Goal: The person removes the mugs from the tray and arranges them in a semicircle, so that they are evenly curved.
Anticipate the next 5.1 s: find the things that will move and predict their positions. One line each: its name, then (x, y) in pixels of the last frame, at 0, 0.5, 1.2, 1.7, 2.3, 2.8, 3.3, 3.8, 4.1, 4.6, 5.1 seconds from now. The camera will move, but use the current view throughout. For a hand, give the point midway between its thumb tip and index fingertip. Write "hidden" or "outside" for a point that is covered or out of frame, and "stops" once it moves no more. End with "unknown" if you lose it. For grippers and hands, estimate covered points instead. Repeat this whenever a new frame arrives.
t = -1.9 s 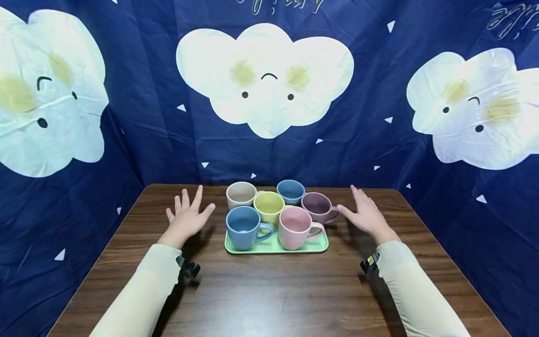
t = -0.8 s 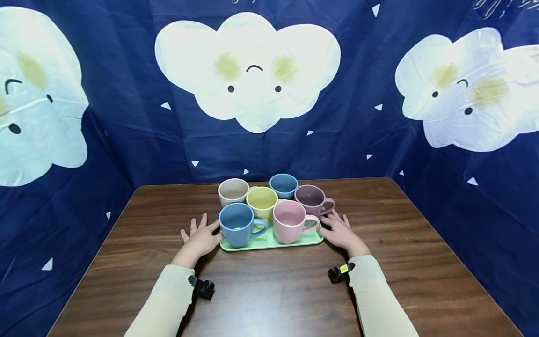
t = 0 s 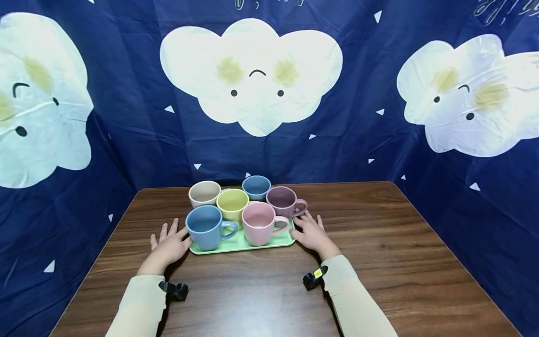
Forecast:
light green tray: (243, 227) (231, 226) stops
dark purple mug: (281, 202) (269, 201) (269, 202) (269, 202) (269, 202) (273, 198) (282, 199) (291, 199) (293, 200) stops
pink mug: (259, 224) (246, 223) stops
blue mug: (257, 188) (245, 188) stops
left hand: (187, 229) (171, 230) (178, 240) (184, 236) stops
right hand: (284, 224) (272, 223) (282, 203) (278, 203) (279, 203) (282, 197) (292, 195) (300, 195) (303, 197) (306, 199) (306, 200)

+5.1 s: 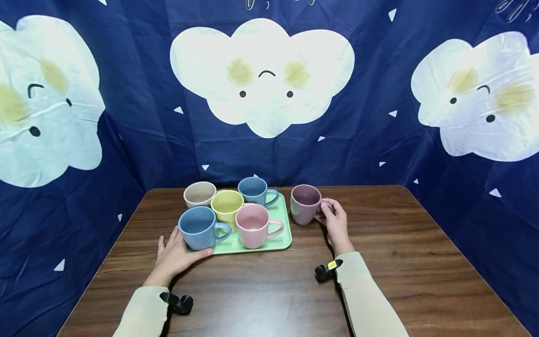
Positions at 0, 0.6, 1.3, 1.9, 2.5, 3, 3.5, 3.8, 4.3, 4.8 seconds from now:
pink mug: (253, 226) (253, 226) (253, 226) (253, 226) (253, 226) (253, 226) (252, 226) (252, 226) (257, 222) (268, 209)
right hand: (315, 203) (314, 204) (321, 197) (313, 189) (280, 204) (265, 218) (263, 222) (262, 224) (268, 218) (279, 204)

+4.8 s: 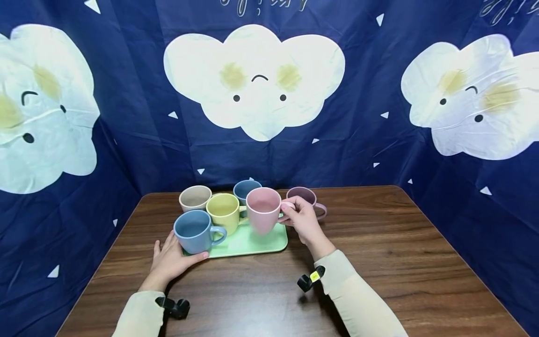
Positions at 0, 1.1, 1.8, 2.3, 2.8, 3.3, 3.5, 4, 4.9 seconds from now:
pink mug: (264, 211) (288, 187) (306, 179) (314, 173) (319, 171) (322, 172) (323, 174) (322, 177) (319, 185)
right hand: (274, 206) (300, 184) (318, 175) (327, 170) (333, 168) (335, 170) (336, 171) (334, 176) (330, 186)

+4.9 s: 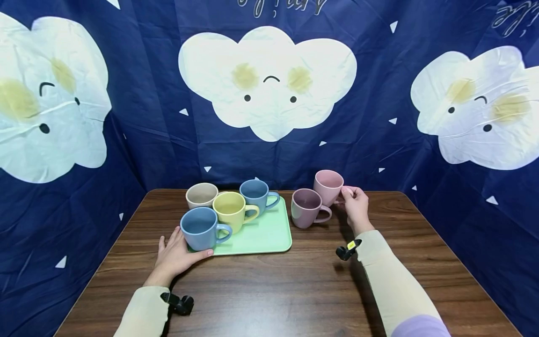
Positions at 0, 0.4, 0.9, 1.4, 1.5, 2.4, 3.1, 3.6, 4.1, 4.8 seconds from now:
right hand: (336, 188) (334, 191) (332, 194) (331, 196) (331, 196) (333, 194) (311, 164) (273, 174) (264, 183) (262, 195)

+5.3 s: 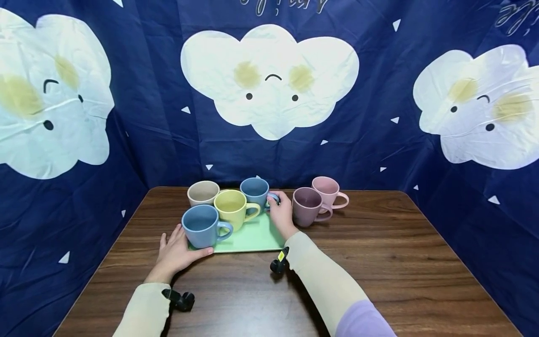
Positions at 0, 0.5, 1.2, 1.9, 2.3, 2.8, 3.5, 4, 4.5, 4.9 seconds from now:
blue mug: (254, 193) (254, 185) (265, 172) (299, 164) (309, 162) (325, 161) (344, 163) (356, 167) (358, 174) (357, 182)
right hand: (261, 196) (263, 186) (273, 172) (308, 164) (319, 163) (336, 162) (356, 164) (367, 170) (368, 177) (367, 186)

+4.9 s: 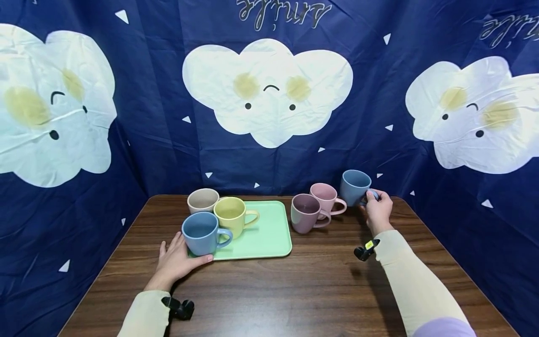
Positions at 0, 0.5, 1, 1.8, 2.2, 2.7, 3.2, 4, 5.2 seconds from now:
blue mug: (355, 187) (353, 193) (350, 196) stops
right hand: (364, 191) (361, 198) (358, 201) (356, 202) (356, 201) (356, 201) (358, 198) (315, 169) (242, 206)

